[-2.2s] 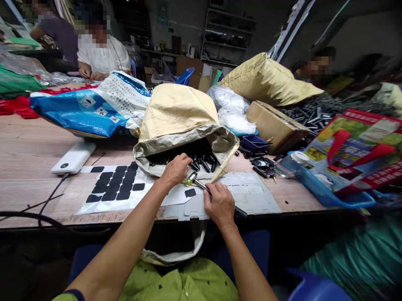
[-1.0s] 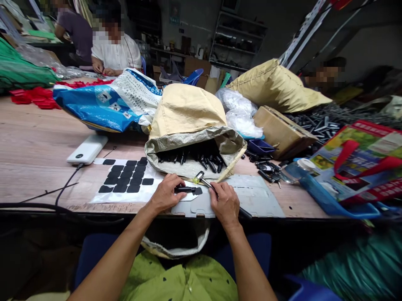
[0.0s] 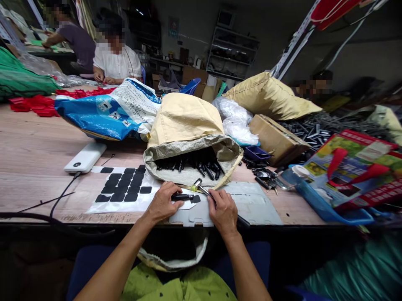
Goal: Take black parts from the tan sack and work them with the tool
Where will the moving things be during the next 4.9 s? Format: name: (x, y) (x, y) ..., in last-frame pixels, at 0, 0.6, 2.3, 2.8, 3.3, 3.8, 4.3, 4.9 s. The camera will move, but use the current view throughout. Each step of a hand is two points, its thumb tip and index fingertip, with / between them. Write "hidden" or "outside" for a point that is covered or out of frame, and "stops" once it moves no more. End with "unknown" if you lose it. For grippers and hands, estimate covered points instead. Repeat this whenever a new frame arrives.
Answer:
small hammer with yellow head and black grip: (220, 203) (220, 204) (222, 203) (219, 203) (208, 211) (200, 215) (219, 200) (222, 202)
black plastic tube part: (183, 197) (182, 198) (184, 197) (184, 198) (184, 197) (180, 196) (184, 196) (195, 228)
left hand: (180, 201)/(182, 195) (180, 199)/(181, 197) (181, 199)/(183, 196) (183, 201)/(183, 196) (183, 201)/(183, 196) (182, 200)/(182, 197) (184, 197)/(183, 199) (188, 226)/(192, 227)

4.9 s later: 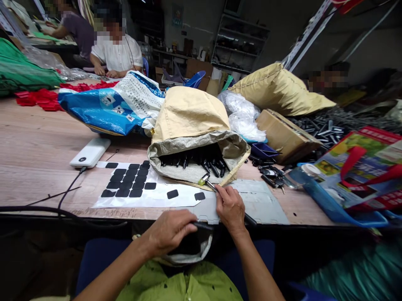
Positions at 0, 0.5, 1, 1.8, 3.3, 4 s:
small hammer with yellow head and black grip: (227, 200) (228, 200) (228, 201) (227, 200) (206, 214) (222, 199)
black plastic tube part: hidden hidden hidden (183, 157) (183, 195) (186, 195)
right hand: (220, 194)/(216, 185) (219, 193)/(216, 185) (220, 193)/(216, 185) (219, 194)/(216, 186) (205, 208)/(197, 197) (215, 191)/(211, 183)

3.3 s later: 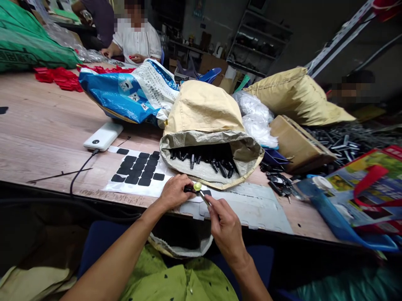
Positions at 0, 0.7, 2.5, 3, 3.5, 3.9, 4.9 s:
small hammer with yellow head and black grip: (215, 212) (231, 200) (233, 202) stops
black plastic tube part: (191, 190) (194, 191) (194, 192) (191, 233) hidden hidden hidden
left hand: (195, 194)/(195, 189) (194, 195)/(194, 191) (194, 194)/(194, 190) (188, 235)/(191, 233) unknown
right hand: (215, 207)/(207, 194) (225, 191)/(220, 182) unknown

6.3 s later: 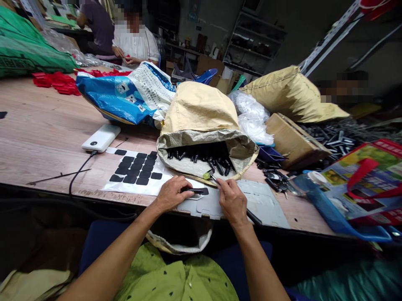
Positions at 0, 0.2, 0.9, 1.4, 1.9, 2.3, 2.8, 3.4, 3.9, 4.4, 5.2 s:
black plastic tube part: (193, 191) (194, 190) (193, 189) (194, 190) (196, 190) (195, 192) (194, 192) (194, 194) (191, 211) hidden hidden
left hand: (193, 192)/(192, 190) (193, 190)/(192, 189) (190, 190)/(192, 190) (191, 187)/(193, 189) (191, 187)/(192, 192) (192, 190)/(190, 196) (190, 188)/(182, 198) (191, 189)/(183, 199) (188, 208)/(190, 213) unknown
right hand: (222, 186)/(217, 178) (218, 187)/(215, 179) (195, 190)/(194, 192) (192, 191)/(194, 192) (192, 191)/(195, 195) (194, 192)/(194, 196) (190, 195)/(195, 195) (190, 195)/(191, 195) (208, 192)/(202, 192) (203, 190)/(201, 195) (207, 188)/(205, 193)

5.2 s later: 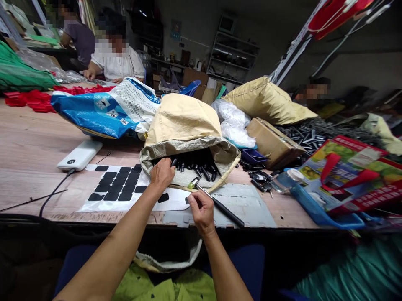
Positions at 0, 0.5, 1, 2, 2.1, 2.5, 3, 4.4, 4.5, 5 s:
small hammer with yellow head and black grip: (218, 203) (219, 204) (210, 207) (218, 202) stops
left hand: (175, 167)/(172, 165) (178, 201)/(177, 196) (177, 202)/(177, 196) (175, 192)/(176, 196) (175, 190)/(174, 198) (174, 190)/(171, 201) (175, 193)/(174, 198) (169, 243)/(168, 245) (157, 243)/(158, 245) (179, 214)/(176, 216)
right hand: (191, 196)/(189, 202) (202, 195)/(203, 190) (206, 202)/(201, 195) (209, 193)/(205, 187) (208, 193)/(204, 187) (180, 199)/(178, 189) (178, 197)/(177, 195) (196, 189)/(191, 188) (195, 190)/(190, 189) (198, 191)/(195, 188)

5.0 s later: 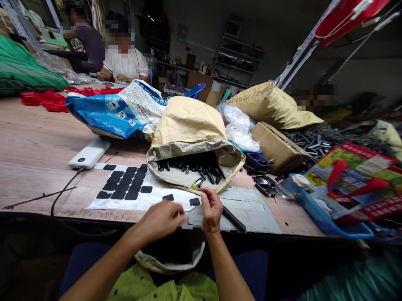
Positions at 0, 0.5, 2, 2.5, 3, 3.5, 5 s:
small hammer with yellow head and black grip: (220, 207) (220, 207) (214, 215) (211, 218) (220, 206) (220, 206) (224, 208)
left hand: (184, 215)/(180, 217) (173, 166)/(171, 161) (186, 202)/(186, 196) (185, 202)/(186, 197) (185, 197)/(186, 197) (183, 191)/(181, 202) (210, 178)/(215, 179)
right hand: (203, 194)/(200, 190) (199, 195)/(197, 191) (214, 210)/(211, 207) (209, 216)/(205, 208) (215, 200)/(213, 195) stops

